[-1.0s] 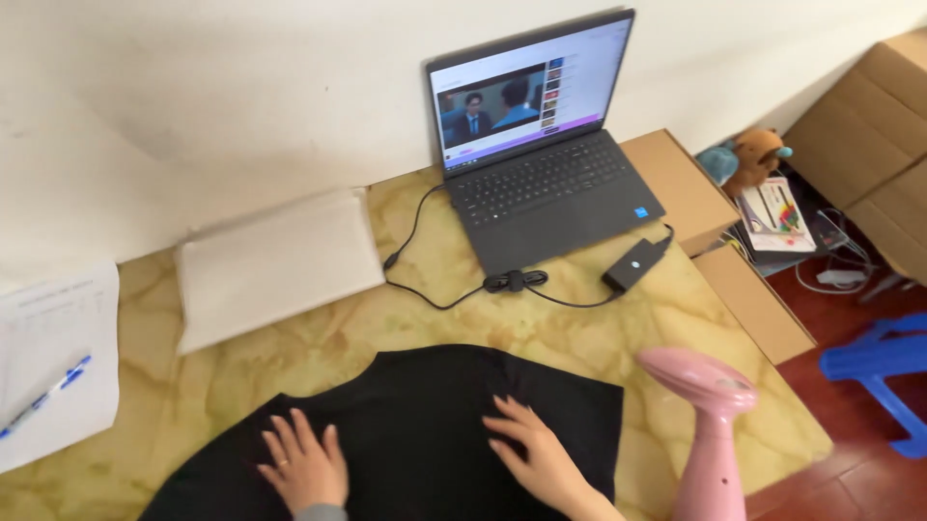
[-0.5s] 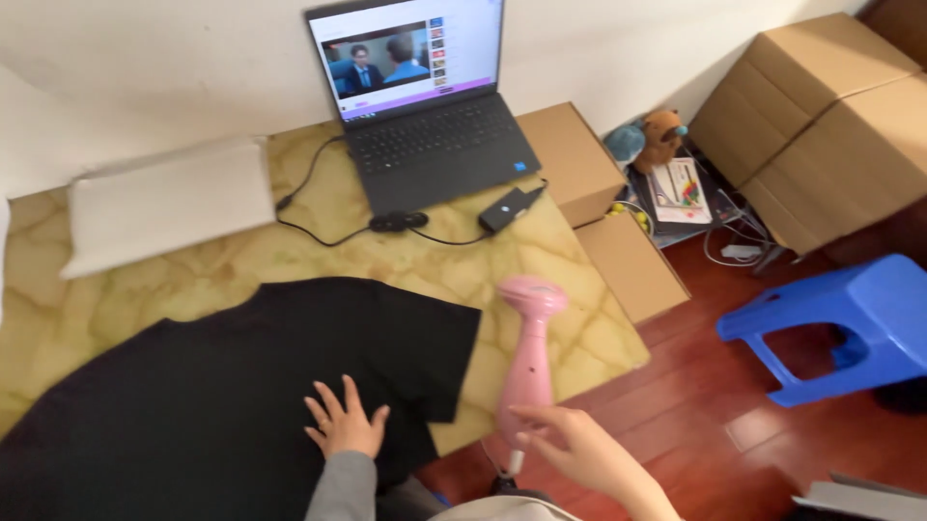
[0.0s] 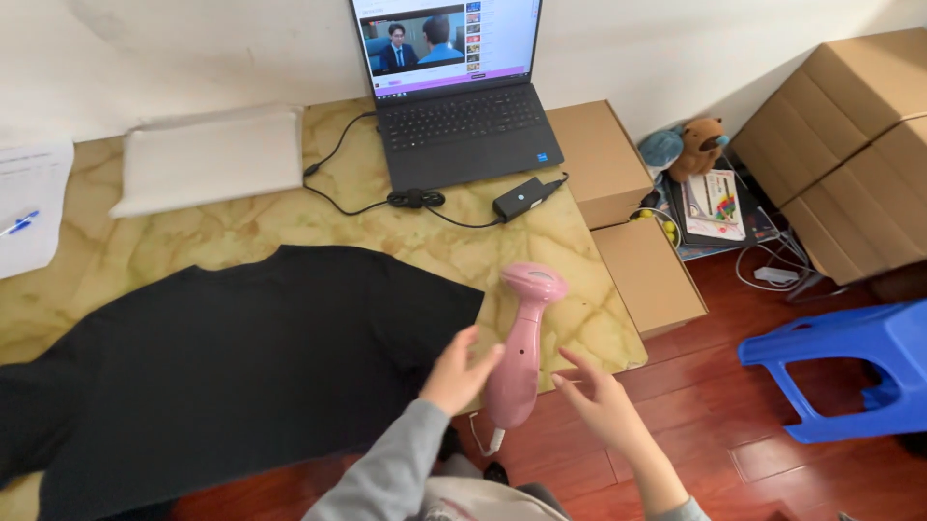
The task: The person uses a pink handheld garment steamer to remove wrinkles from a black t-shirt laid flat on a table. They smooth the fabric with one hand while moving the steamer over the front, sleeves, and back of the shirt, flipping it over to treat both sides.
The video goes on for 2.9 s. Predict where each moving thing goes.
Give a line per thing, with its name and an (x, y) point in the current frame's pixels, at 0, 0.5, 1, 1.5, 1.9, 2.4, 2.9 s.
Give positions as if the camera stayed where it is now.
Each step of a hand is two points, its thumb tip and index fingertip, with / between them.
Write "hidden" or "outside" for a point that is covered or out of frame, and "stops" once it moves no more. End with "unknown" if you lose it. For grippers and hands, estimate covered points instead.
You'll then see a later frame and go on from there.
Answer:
pink handheld garment steamer: (521, 352) (522, 337) (436, 466) outside (245, 469) outside (257, 363)
left hand: (499, 349)/(477, 329) (543, 348)/(528, 339) (464, 459)/(439, 454) outside (284, 440)/(279, 443) (288, 510)/(281, 496) (303, 348)/(287, 355)
right hand: (556, 380)/(557, 351) (585, 358)/(580, 337) (472, 328)/(461, 315) (349, 342)/(332, 320) (346, 337)/(324, 320) (349, 335)/(330, 320) (371, 311)/(354, 294)

